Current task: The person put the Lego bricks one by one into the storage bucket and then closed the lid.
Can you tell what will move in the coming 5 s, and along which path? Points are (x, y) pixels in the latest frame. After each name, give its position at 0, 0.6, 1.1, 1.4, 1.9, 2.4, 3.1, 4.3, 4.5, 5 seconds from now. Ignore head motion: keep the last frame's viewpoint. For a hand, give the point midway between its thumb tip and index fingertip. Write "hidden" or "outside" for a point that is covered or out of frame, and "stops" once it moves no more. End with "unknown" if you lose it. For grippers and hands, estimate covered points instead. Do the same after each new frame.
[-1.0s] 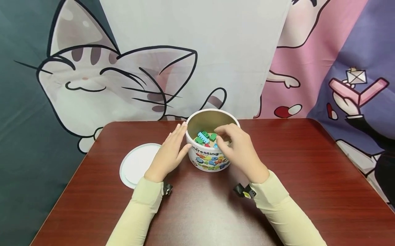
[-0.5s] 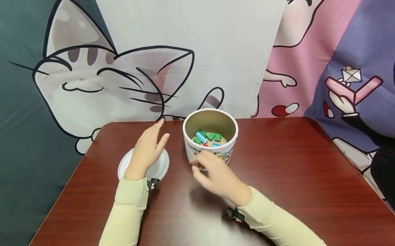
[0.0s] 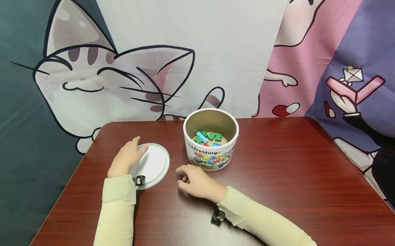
round white bucket lid: (145, 165) (145, 165) (150, 163) (154, 160) (151, 149) (151, 144) (201, 113) (209, 125) stops
left hand: (141, 142) (127, 153) (130, 154) (133, 150) (126, 141) (126, 134) (161, 122) (183, 129) stops
right hand: (177, 178) (170, 173) (170, 172) (173, 168) (171, 161) (180, 150) (236, 114) (234, 123) (233, 126) (233, 118)

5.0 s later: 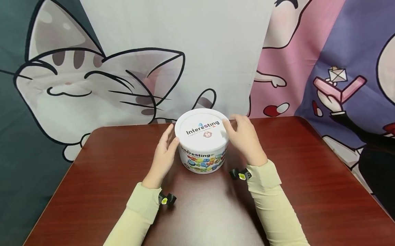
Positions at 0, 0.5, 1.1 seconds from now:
left hand: (175, 131) (190, 119) (190, 122)
right hand: (225, 120) (208, 114) (208, 116)

